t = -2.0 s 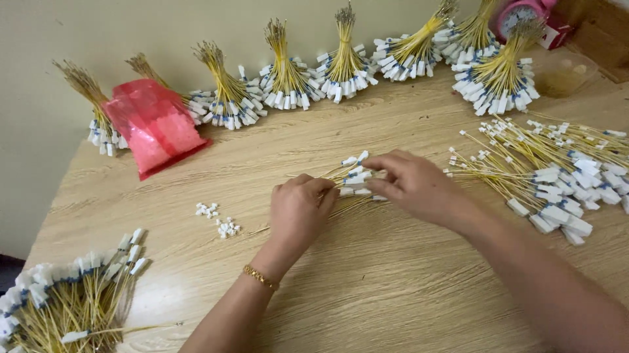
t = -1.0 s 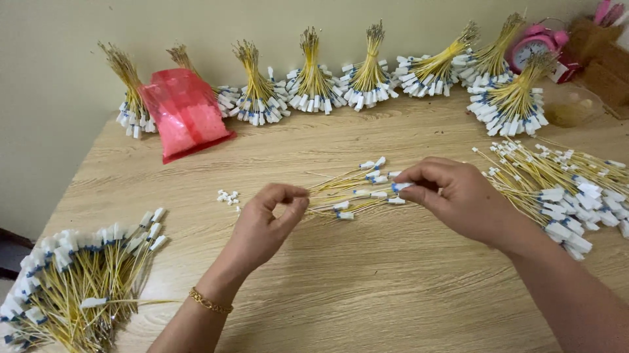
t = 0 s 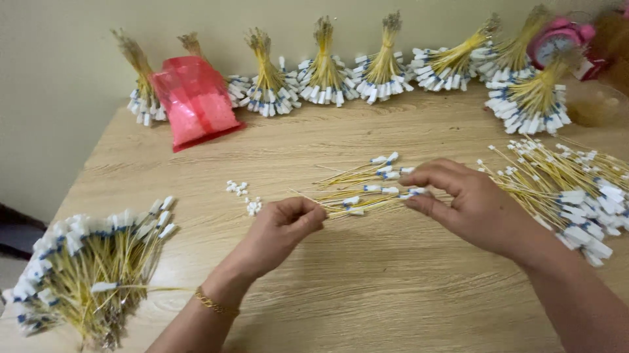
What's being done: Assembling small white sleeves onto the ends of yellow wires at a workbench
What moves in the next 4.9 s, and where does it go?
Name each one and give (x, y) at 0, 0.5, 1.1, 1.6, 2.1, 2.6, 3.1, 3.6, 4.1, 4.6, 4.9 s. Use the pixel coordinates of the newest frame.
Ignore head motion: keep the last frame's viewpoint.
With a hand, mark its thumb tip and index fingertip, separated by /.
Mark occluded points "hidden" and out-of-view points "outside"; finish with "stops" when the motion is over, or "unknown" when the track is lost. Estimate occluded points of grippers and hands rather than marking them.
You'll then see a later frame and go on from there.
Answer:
yellow wire pair with white and blue plug: (371, 204) (384, 212) (404, 208) (399, 212) (409, 211) (411, 211) (414, 210) (417, 210) (411, 213) (412, 208) (415, 209)
left hand: (324, 214)/(322, 226) (352, 215)/(343, 231) (269, 207)/(268, 208) (297, 198)/(296, 200) (349, 220)/(351, 217) (348, 223)/(352, 213) (350, 224)/(352, 218) (354, 226)/(357, 220) (343, 214)/(348, 209) (347, 219)/(349, 212) (347, 222)/(350, 212)
right hand: (410, 202)/(401, 186) (368, 217)/(363, 224) (372, 208)/(371, 212) (367, 215)/(366, 218) (376, 218)/(374, 222) (374, 217)/(372, 220) (372, 217)/(372, 223) (368, 219)/(376, 228) (371, 224)/(366, 218) (375, 215)/(377, 217) (376, 214)/(377, 219)

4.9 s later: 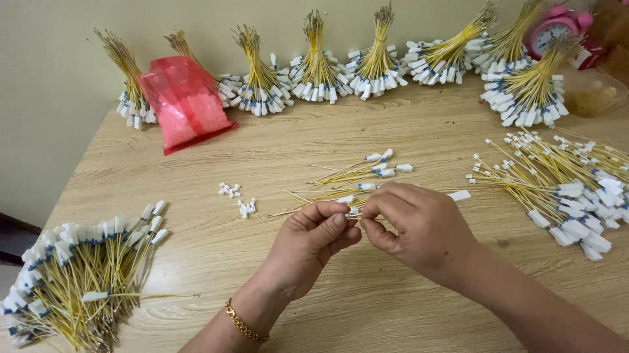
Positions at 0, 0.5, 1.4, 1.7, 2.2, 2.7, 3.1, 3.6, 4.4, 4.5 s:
yellow wire pair with white and blue plug: (407, 208) (416, 213) (483, 205) (517, 193) (517, 193) hidden hidden hidden hidden hidden
yellow wire pair with white and blue plug: (323, 205) (323, 205) (323, 205) (327, 206) (323, 228) (359, 208) (382, 218) (393, 209) (392, 215) (388, 218)
left hand: (341, 221)/(343, 211) (354, 221)/(355, 214) (345, 223)/(342, 206) (347, 217)/(347, 207) (337, 229)/(344, 229) (318, 220)/(318, 229) (340, 226)/(336, 234) (301, 207)/(294, 202) (315, 204)/(317, 196) (324, 211)/(327, 203)
right hand: (369, 213)/(370, 218) (371, 219)/(373, 219) (429, 200)/(429, 195) (371, 216)/(368, 206) (368, 227)/(362, 222) (392, 206)/(382, 190) (352, 226)/(343, 228) (359, 210)/(357, 216) (358, 218)/(354, 216) (358, 221)/(356, 219)

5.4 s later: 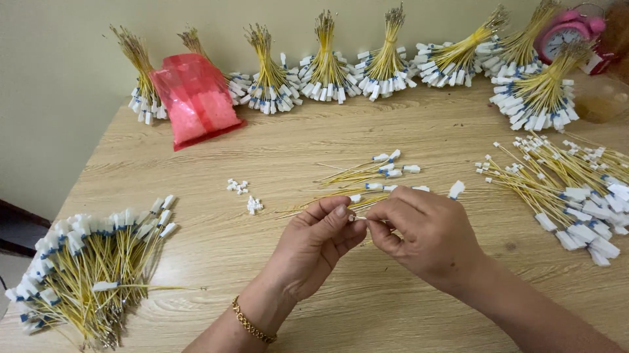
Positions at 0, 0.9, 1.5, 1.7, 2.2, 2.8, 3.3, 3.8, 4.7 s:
yellow wire pair with white and blue plug: (409, 209) (409, 215) (419, 212) (421, 212) (424, 219) (542, 200) (535, 201) (522, 201) hidden
yellow wire pair with white and blue plug: (349, 169) (349, 169) (349, 169) (349, 169) (349, 169) (349, 169) (363, 166) (361, 210) (379, 233)
small white sleeve: (352, 218) (351, 215) (354, 218) (356, 217) (365, 221) hidden hidden hidden hidden
left hand: (342, 212)/(345, 202) (342, 209)/(341, 201) (347, 214)/(346, 206) (350, 215)/(348, 208) (359, 215)/(356, 209) (357, 162)/(352, 160) (374, 163)/(370, 169) (364, 214)/(371, 221) (340, 223)/(339, 231)
right hand: (372, 215)/(373, 219) (372, 233)/(364, 220) (375, 218)/(380, 223) (373, 220)/(378, 224) (376, 222)/(379, 227) (495, 179)/(502, 186) (439, 171)/(437, 156) (381, 212)/(376, 209) (359, 232)/(352, 236)

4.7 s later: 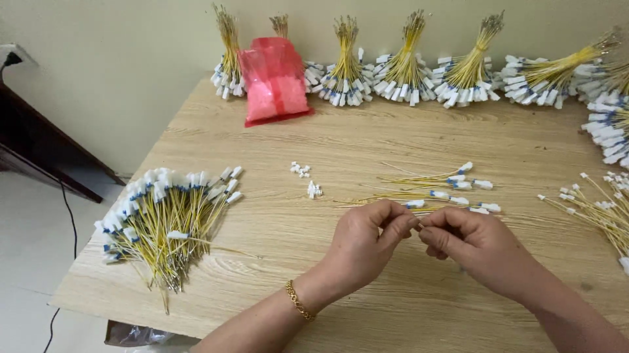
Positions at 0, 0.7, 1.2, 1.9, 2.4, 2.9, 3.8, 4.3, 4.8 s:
yellow wire pair with white and blue plug: (452, 238) (470, 224) (476, 223) (488, 239) (493, 238) (492, 237) (497, 225) stops
left hand: (413, 220)/(409, 228) (321, 196)/(310, 191) (346, 197)/(341, 196) (418, 226)/(424, 213) (428, 236)/(419, 220) (412, 227)/(420, 218) (417, 226)/(421, 219) (414, 218)/(417, 211) (413, 222)/(416, 215)
right hand: (424, 234)/(415, 237) (449, 204)/(446, 214) (436, 217)/(437, 224) (448, 229)/(443, 231) (449, 229)/(448, 231) (450, 228)/(448, 230) (457, 220)/(453, 229) (449, 236)/(443, 219) (448, 222)/(449, 223)

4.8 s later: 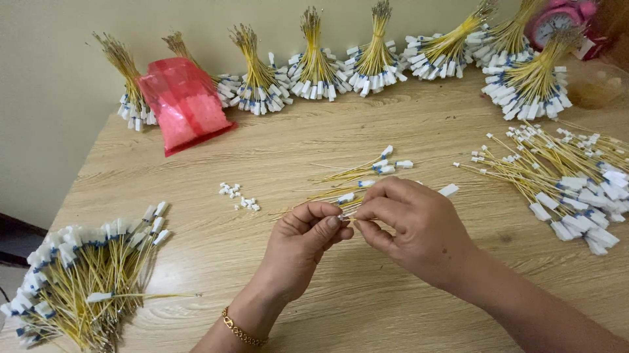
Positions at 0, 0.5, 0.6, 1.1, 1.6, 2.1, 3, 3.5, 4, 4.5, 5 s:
yellow wire pair with white and blue plug: (399, 207) (401, 206) (404, 206) (412, 205) (425, 208) (529, 193) hidden hidden hidden hidden hidden
yellow wire pair with white and blue plug: (356, 169) (356, 169) (356, 169) (356, 169) (356, 169) (356, 169) (337, 175) (335, 186) (352, 187) (379, 204) (381, 196)
small white sleeve: (341, 218) (343, 219) (345, 219) (350, 217) (365, 214) (469, 166) hidden hidden hidden hidden hidden
left hand: (336, 221)/(338, 214) (341, 222)/(340, 216) (341, 221)/(343, 216) (346, 221)/(344, 213) (360, 218)/(359, 212) (354, 162)/(353, 159) (355, 174)/(352, 172) (357, 181)/(363, 178) (316, 199)/(319, 200) (339, 218)/(336, 226) (260, 211)/(259, 206)
right hand: (358, 217)/(358, 218) (360, 216)/(361, 220) (361, 216)/(364, 219) (367, 213)/(373, 222) (377, 217)/(380, 220) (486, 175)/(479, 170) (380, 158)/(367, 165) (374, 177)/(366, 172) (392, 180)/(388, 162) (352, 209)/(350, 218) (348, 199)/(350, 207)

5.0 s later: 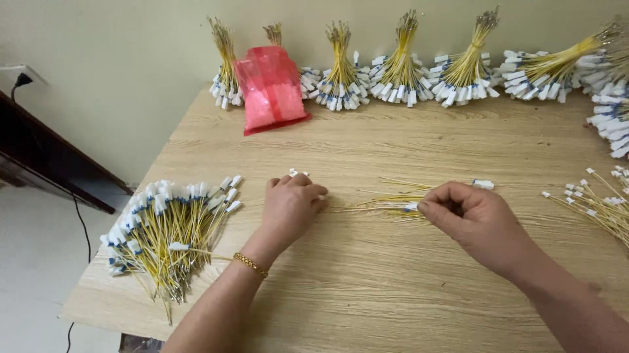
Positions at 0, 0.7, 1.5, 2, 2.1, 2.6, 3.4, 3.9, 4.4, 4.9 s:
yellow wire pair with white and blue plug: (460, 210) (471, 218) (494, 213) (495, 214) (492, 215) (489, 222) (503, 217) (583, 224) (614, 235) (613, 231)
left hand: (324, 200)/(324, 196) (393, 202)/(396, 188) (412, 207)/(423, 204) (413, 211)/(424, 209) (416, 212)/(426, 212) (408, 205)/(415, 202) (415, 214)/(419, 209) (394, 182)/(396, 168) (412, 181)/(408, 181) (412, 186)/(407, 184)
right hand: (424, 207)/(424, 214) (426, 216)/(426, 216) (447, 212)/(448, 218) (447, 213)/(446, 219) (445, 210)/(444, 220) (440, 222)/(437, 222) (447, 211)/(453, 222) (516, 204)/(521, 201) (534, 201)/(534, 198) (459, 186)/(448, 187)

